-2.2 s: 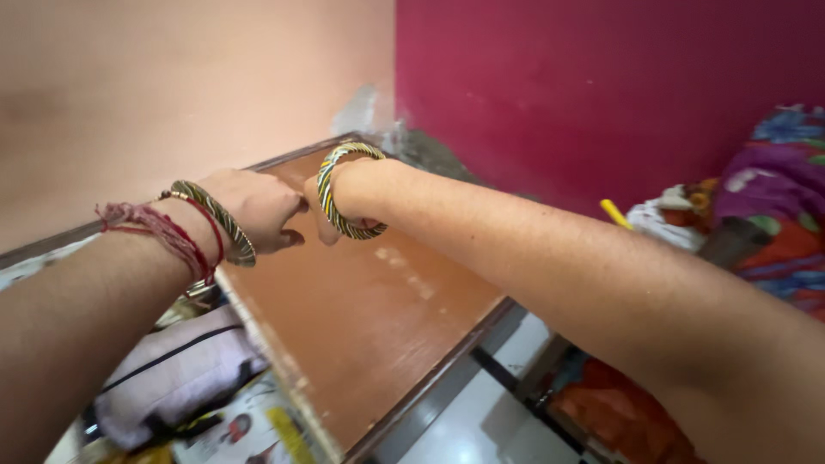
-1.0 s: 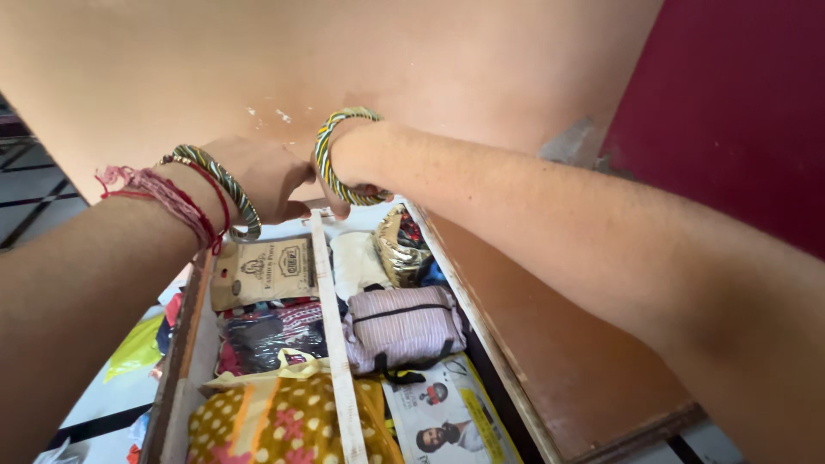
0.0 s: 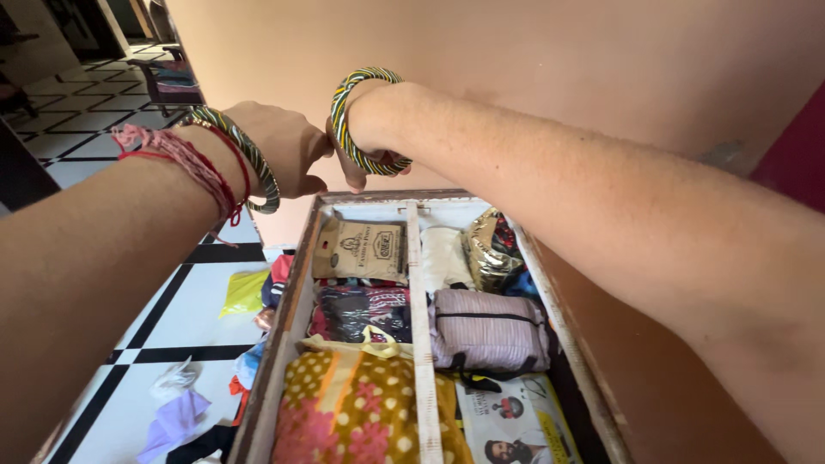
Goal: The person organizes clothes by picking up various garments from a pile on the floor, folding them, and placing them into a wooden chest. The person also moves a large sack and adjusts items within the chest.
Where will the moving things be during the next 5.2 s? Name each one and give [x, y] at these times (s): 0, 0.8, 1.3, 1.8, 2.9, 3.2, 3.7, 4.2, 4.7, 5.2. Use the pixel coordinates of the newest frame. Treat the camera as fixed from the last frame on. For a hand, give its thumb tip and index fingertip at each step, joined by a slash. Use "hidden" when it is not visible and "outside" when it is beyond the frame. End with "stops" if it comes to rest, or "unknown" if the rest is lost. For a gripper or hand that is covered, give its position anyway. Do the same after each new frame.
left hand: [317, 191]/[321, 154] [167, 232]/[175, 205] [81, 203]/[90, 182] [155, 157]/[158, 146] [201, 230]/[232, 228] outside/[22, 382] outside unknown
right hand: [358, 189]/[370, 162] [209, 231]/[234, 210] [127, 196]/[160, 177] [171, 154]/[198, 143] [165, 243]/[174, 255] outside unknown

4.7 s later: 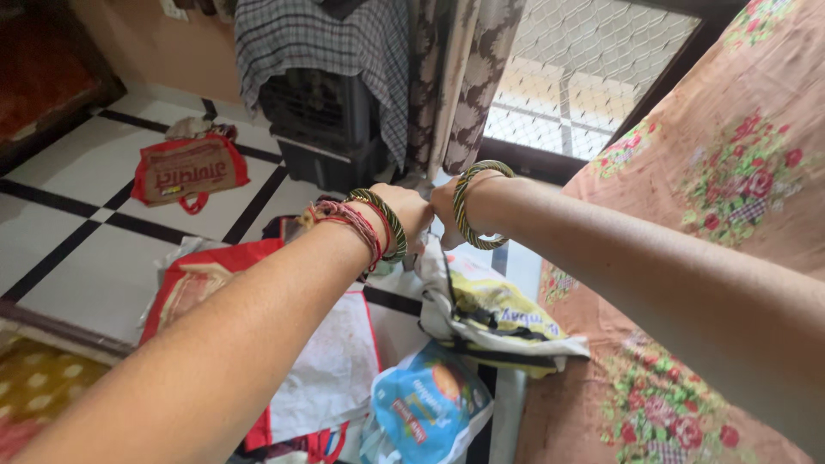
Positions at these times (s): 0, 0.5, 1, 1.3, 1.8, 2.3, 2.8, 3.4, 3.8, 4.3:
white and yellow coriander seed sack: [490, 316] [490, 316] [490, 316] [490, 316] [502, 263] [484, 261] [473, 265] [423, 256] [390, 303] [382, 272]
left hand: [415, 253]/[414, 228] [421, 221]/[414, 206] [440, 237]/[437, 229] [433, 245]/[428, 226] [426, 246]/[422, 242] [415, 230]/[400, 245] [406, 229]/[407, 229] [399, 212]/[418, 208] [349, 252]/[372, 245] [348, 224]/[366, 213]
right hand: [451, 251]/[464, 232] [446, 223]/[462, 212] [453, 243]/[461, 236] [442, 246]/[444, 235] [435, 248]/[444, 239] [435, 248]/[434, 246] [438, 270]/[439, 262] [416, 219]/[395, 207] [345, 283]/[326, 274] [350, 216]/[343, 209]

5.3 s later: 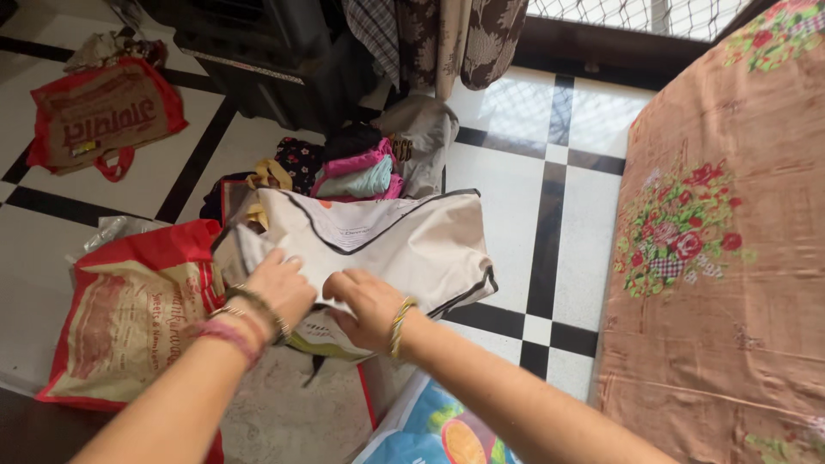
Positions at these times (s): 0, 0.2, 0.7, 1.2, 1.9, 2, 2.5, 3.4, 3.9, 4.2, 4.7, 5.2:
white and yellow coriander seed sack: [367, 258] [355, 276] [330, 251] [41, 374] outside outside outside outside hidden outside [712, 296] [654, 206]
left hand: [298, 300]/[294, 302] [264, 325]/[263, 326] [76, 139]/[81, 138] outside unknown
right hand: [344, 321]/[334, 289] [423, 300]/[397, 263] [461, 118]/[458, 115] outside unknown

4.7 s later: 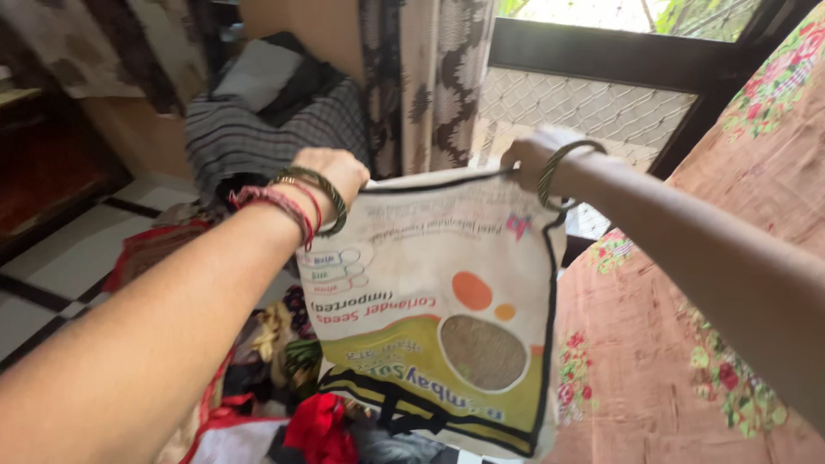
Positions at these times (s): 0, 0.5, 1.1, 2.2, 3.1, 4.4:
white and yellow coriander seed sack: [432, 309] [486, 237] [476, 199] [497, 237] [488, 241] [488, 241]
purple cloth: hidden hidden hidden [483, 319] [464, 316] [503, 303]
left hand: [348, 186]/[354, 187] [404, 230]/[406, 231] [453, 214]/[458, 180] [437, 255]/[439, 250] [456, 293]/[456, 284] [489, 300]/[496, 306]
right hand: [512, 177]/[505, 173] [530, 252]/[527, 248] [511, 177]/[520, 158] [514, 279]/[499, 266] [477, 292]/[483, 285] [519, 292]/[514, 292]

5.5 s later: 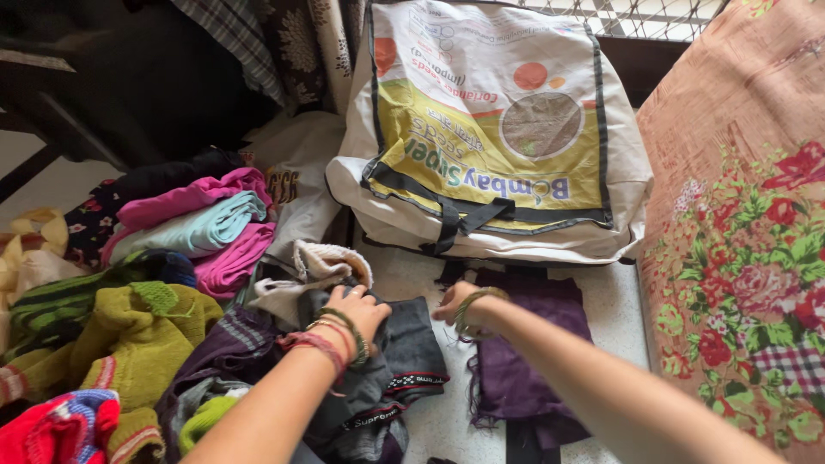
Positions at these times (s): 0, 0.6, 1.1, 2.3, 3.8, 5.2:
dark gray garment with Supreme stripe: [384, 361] [414, 314] [438, 279] [438, 277] [516, 317] [568, 347]
stack of folded black, pink and mint clothes: [193, 222] [193, 222] [193, 222] [193, 222] [193, 222] [214, 263]
left hand: [367, 348]/[381, 317] [333, 355]/[347, 341] [390, 303]/[379, 252] [352, 245]/[422, 279] [454, 278]/[463, 289] [189, 319]/[185, 220]
right hand: [433, 319]/[444, 313] [439, 277]/[429, 265] [453, 201]/[430, 176] [464, 182]/[456, 149] [541, 275]/[532, 269] [236, 299]/[248, 328]

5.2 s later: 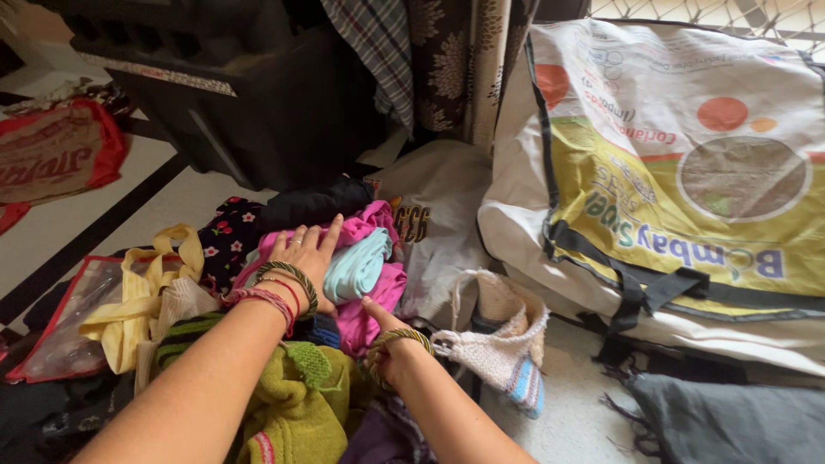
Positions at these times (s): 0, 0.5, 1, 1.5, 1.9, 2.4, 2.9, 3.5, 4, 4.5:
stack of folded black, pink and mint clothes: [342, 258] [336, 257] [325, 288] [326, 282] [323, 265] hidden hidden hidden hidden hidden
left hand: [330, 315]/[337, 214] [335, 295]/[335, 263] [338, 336]/[351, 315] [322, 292]/[323, 224] [295, 256]/[290, 208] [443, 175]/[465, 73] outside unknown
right hand: [365, 298]/[368, 329] [365, 292]/[365, 316] [405, 280]/[364, 297] [356, 298]/[351, 312] [345, 279]/[346, 271] [551, 146]/[471, 147] outside/[776, 166] unknown

